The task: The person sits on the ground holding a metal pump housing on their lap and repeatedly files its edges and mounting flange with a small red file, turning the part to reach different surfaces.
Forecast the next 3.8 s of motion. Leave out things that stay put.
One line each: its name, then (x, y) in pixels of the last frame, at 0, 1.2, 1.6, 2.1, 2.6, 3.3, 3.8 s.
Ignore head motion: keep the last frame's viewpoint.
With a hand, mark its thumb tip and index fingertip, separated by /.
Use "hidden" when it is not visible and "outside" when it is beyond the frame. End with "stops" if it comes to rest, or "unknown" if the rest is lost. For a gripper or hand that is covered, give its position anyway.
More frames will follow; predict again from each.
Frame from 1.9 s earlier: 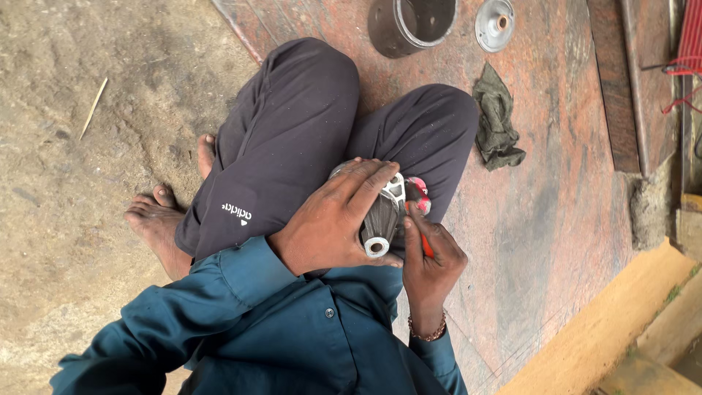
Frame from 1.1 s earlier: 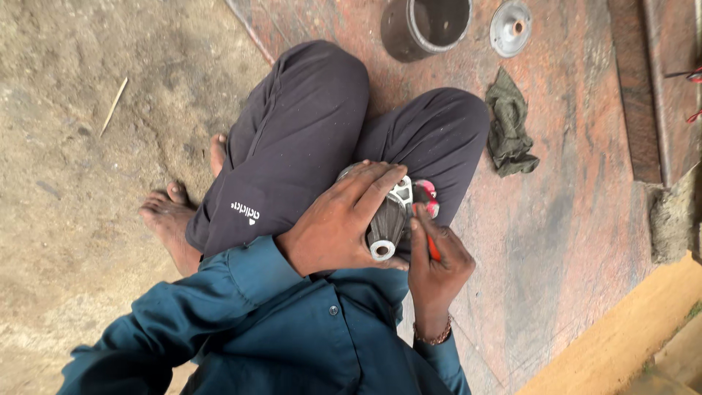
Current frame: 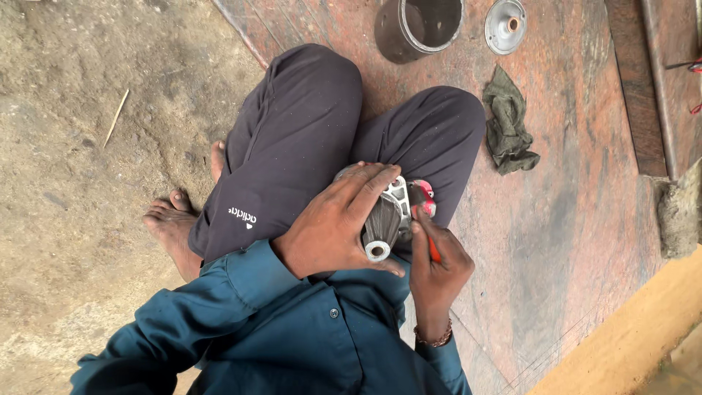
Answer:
metal pump housing: (383, 216) (391, 206) (389, 221) (388, 225) (388, 229) (390, 209) (388, 178)
small red file: (431, 246) (427, 239) (424, 245) (419, 237) (417, 242) (418, 223) (409, 186)
left hand: (400, 277)/(392, 166) (389, 279)/(434, 172) (403, 270)/(446, 180) (402, 256)/(445, 184) (397, 257)/(444, 189) (394, 248)/(425, 150) (391, 199)/(407, 119)
right hand: (417, 222)/(422, 207) (415, 236)/(426, 214) (414, 240)/(422, 220) (415, 242)/(421, 222) (418, 253)/(424, 234) (419, 235)/(425, 215) (421, 196)/(413, 180)

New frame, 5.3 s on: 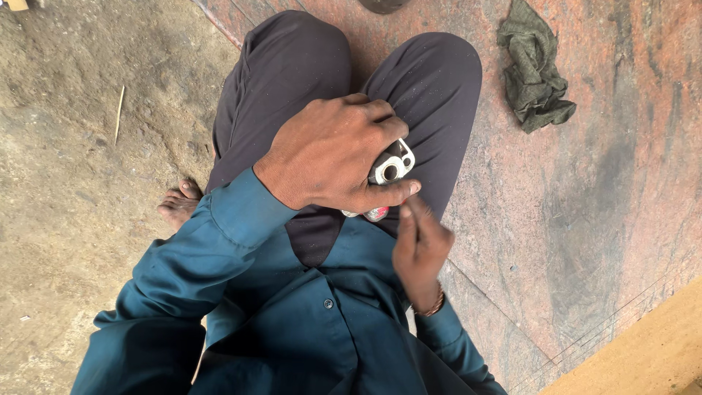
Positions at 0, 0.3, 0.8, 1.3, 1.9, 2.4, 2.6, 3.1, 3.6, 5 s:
right hand: (407, 208)/(406, 192) (395, 227)/(392, 210) (400, 220)/(399, 199) (392, 228)/(391, 211) (404, 222)/(399, 211) (390, 236)/(387, 230) (395, 228)/(390, 214) (382, 238)/(375, 224) (391, 235)/(385, 220) (382, 241)/(378, 224)

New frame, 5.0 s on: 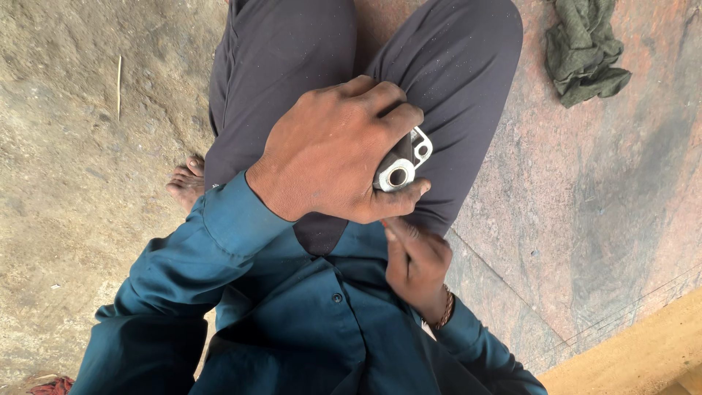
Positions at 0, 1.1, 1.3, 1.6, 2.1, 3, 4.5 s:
right hand: (395, 227)/(391, 209) (411, 218)/(409, 204) (417, 214)/(413, 200) (414, 218)/(412, 203) (419, 210)/(419, 194) (419, 201)/(420, 185) (421, 205)/(419, 192)

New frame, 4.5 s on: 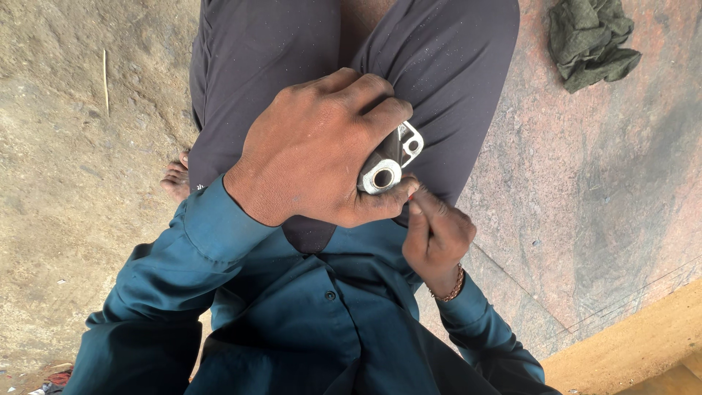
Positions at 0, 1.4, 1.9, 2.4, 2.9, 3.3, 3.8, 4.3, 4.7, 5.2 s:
right hand: (417, 199)/(415, 185) (390, 221)/(388, 209) (393, 219)/(391, 204) (394, 220)/(391, 203) (392, 224)/(390, 211) (395, 221)/(393, 205) (399, 219)/(399, 204) (398, 216)/(399, 199) (406, 212)/(405, 195) (401, 214)/(400, 200)

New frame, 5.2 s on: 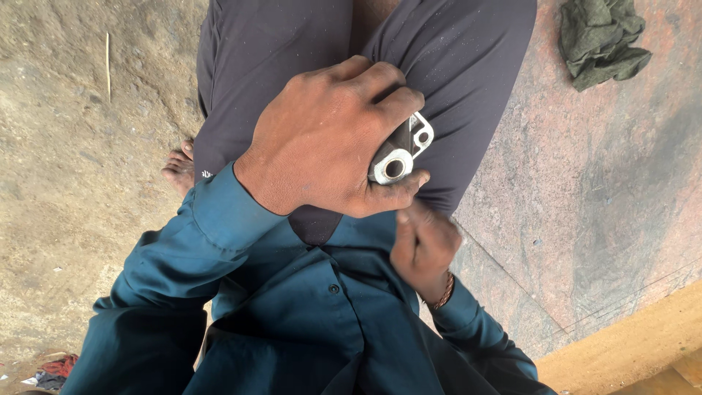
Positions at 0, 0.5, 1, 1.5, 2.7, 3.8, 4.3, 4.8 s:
metal pump housing: (398, 153) (395, 151) (396, 152) (396, 147) (375, 124) (394, 129) stops
small red file: hidden hidden hidden (387, 208) (403, 178) (407, 186) (399, 195) (399, 190)
left hand: (423, 180)/(406, 99) (417, 178)/(405, 100) (420, 183)/(404, 101) (422, 174)/(405, 97) (407, 126)/(388, 64) (423, 153)/(401, 78) stops
right hand: (405, 209)/(404, 195) (409, 204)/(409, 185) (419, 196)/(417, 182) (398, 210)/(396, 196) (399, 178)/(397, 157) (414, 192)/(412, 173) (410, 198)/(406, 179) (412, 197)/(407, 180)

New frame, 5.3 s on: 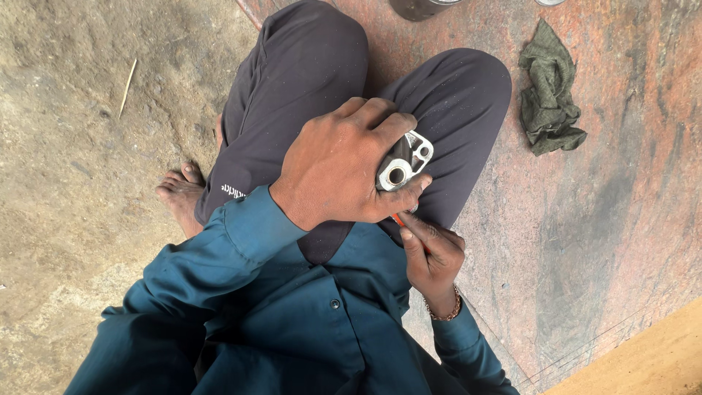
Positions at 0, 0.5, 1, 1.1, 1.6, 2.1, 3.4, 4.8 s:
metal pump housing: (399, 163) (402, 164) (402, 165) (402, 163) (401, 164) (399, 164) (389, 164) (366, 166)
small red file: (397, 221) (402, 221) (395, 224) (398, 221) (396, 222) (390, 224) (387, 228) (443, 184)
left hand: (424, 184)/(405, 124) (426, 183)/(408, 123) (426, 184)/(408, 124) (425, 181)/(407, 122) (424, 183)/(407, 121) (422, 185)/(404, 125) (414, 178)/(396, 122) (242, 155)/(359, 76)
right hand: (405, 226)/(404, 210) (409, 226)/(408, 209) (402, 229)/(401, 212) (405, 227)/(404, 209) (404, 227)/(404, 211) (398, 230)/(397, 213) (397, 237)/(398, 218) (439, 187)/(457, 165)

